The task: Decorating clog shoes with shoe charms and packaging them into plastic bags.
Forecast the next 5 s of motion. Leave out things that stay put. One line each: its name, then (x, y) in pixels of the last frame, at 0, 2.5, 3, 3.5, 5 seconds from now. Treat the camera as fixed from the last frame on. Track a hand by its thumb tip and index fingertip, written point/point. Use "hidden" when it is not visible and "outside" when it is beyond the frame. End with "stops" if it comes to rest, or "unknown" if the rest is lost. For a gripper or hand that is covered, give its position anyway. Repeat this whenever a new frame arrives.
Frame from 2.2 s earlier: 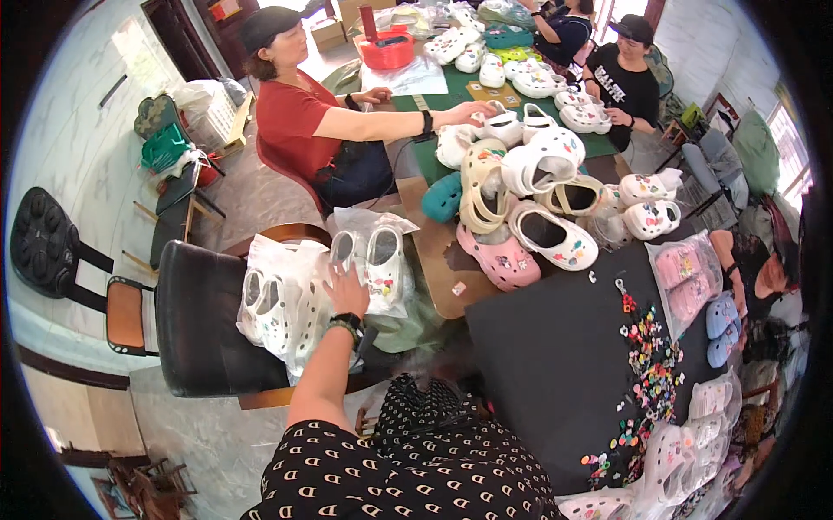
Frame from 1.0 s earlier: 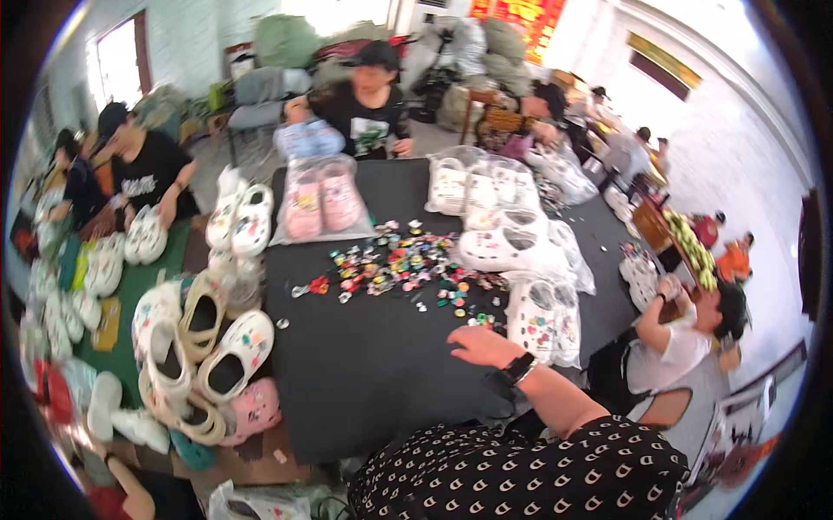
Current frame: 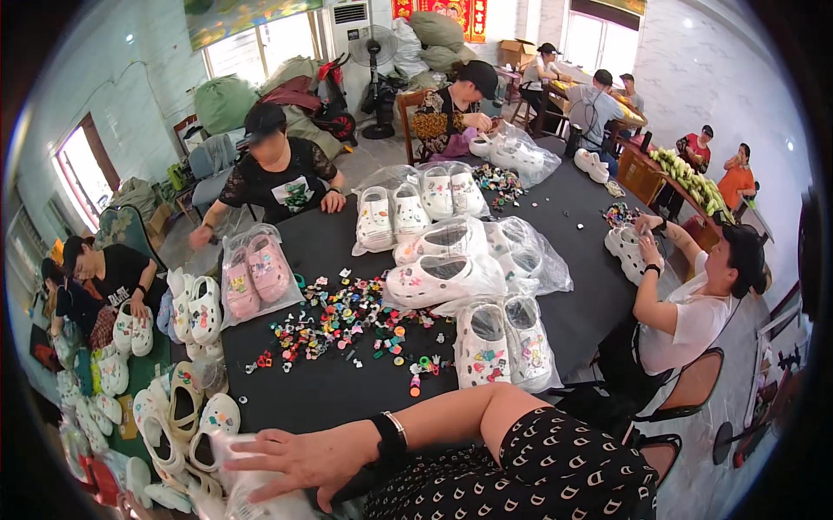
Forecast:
bagged pair of white clogs: (258, 484) (516, 228) (535, 240) stops
right hand: (332, 511)/(252, 500) (511, 268)/(524, 249) (421, 323)/(413, 291) (345, 443)/(330, 440) (338, 465)/(333, 458)

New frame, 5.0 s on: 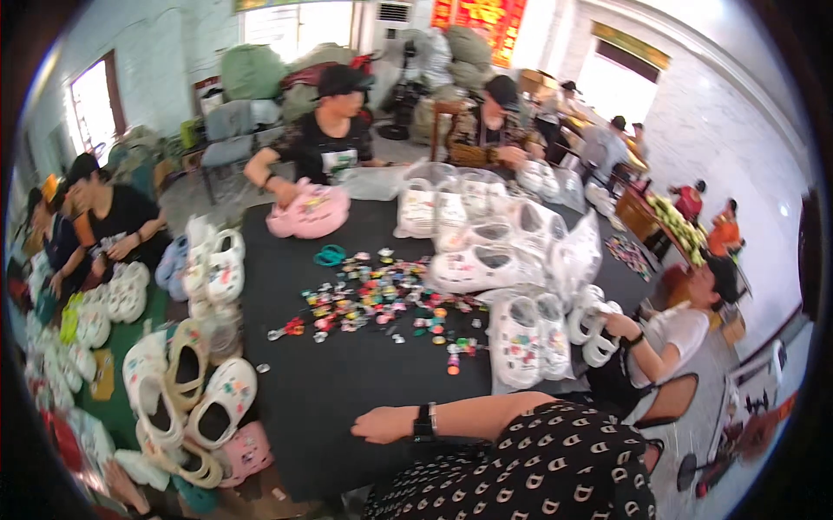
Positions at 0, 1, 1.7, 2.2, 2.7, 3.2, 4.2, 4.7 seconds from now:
white clog with red and pink charms: hidden (375, 354) (371, 394) (366, 398) (367, 397) (411, 423) (388, 393) (390, 399)
white clog with yellow charms: hidden (412, 317) (416, 349) (409, 351) (402, 350) (384, 367) (419, 349) (419, 359)
clear plastic bag: hidden (403, 326) (410, 376) (397, 377) (392, 378) (409, 379) (254, 433) (309, 464)
left hand: (248, 501)/(231, 492) (329, 356)/(332, 349) (425, 436)/(443, 426) (421, 443)/(437, 435) (399, 442)/(412, 434) (313, 385)/(315, 378) (185, 490)/(194, 503) (286, 506)/(282, 494)
right hand: (370, 441)/(365, 433) (473, 384)/(472, 376) (398, 412)/(391, 392) (386, 380)/(389, 370) (388, 368)/(388, 364) (435, 390)/(427, 381) (426, 378)/(427, 368) (404, 433)/(364, 376)

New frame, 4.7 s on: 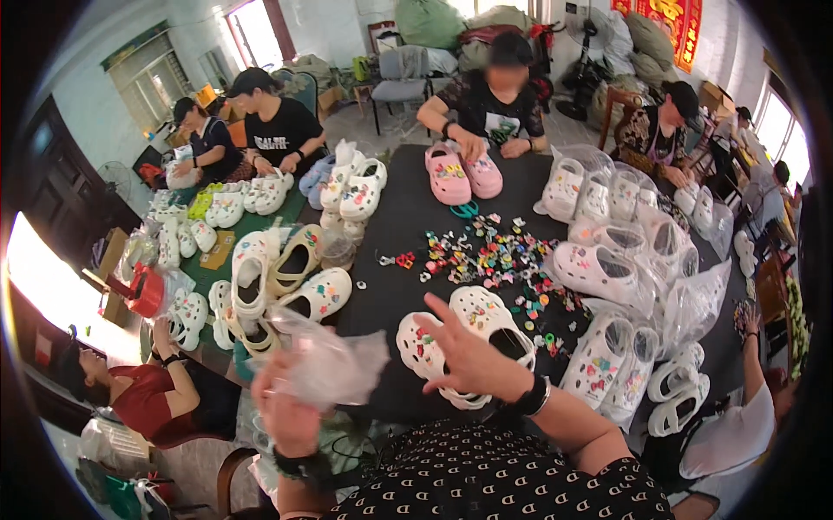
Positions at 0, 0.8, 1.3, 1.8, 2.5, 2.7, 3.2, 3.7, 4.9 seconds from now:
white clog with red and pink charms: (437, 356) (437, 356) (437, 356) (437, 356) (437, 356) (442, 356) (440, 354) (445, 358) (435, 339)
white clog with yellow charms: (492, 328) (492, 328) (492, 328) (492, 328) (492, 328) (492, 328) (492, 328) (490, 332) (448, 390)
clear plastic bag: (325, 364) (438, 337) (405, 357) (442, 418) (461, 375) hidden hidden hidden hidden
left hand: (283, 385)/(288, 375) (433, 368)/(440, 342) (397, 353)/(402, 339) (431, 403)/(436, 388) (423, 373)/(422, 368) (411, 375)/(410, 371) (431, 383)/(407, 355) (452, 382)/(411, 348) (413, 349)/(411, 352)
right hand: (433, 387)/(422, 318) (448, 354)/(433, 339) (441, 400)/(416, 386) (460, 404)/(446, 395) (465, 378)/(468, 375) (450, 378)/(453, 373) (455, 395)/(450, 372) (511, 359)/(507, 356) (459, 376)/(460, 360)

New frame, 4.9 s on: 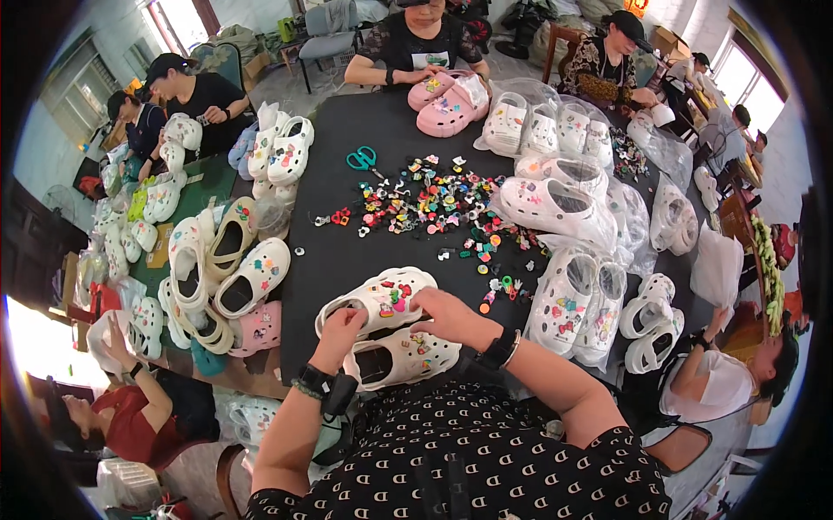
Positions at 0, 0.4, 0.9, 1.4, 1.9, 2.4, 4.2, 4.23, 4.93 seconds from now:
left hand: (362, 312)/(361, 315) (385, 295)/(374, 314) (384, 297)/(387, 298) stops
right hand: (414, 334)/(413, 317) (404, 315)/(395, 289) (397, 302)/(394, 292) (394, 291)/(396, 288) (407, 256)/(411, 256) (432, 297)/(424, 268) (411, 297)/(406, 283) (410, 294)/(404, 278) (408, 294)/(408, 291)

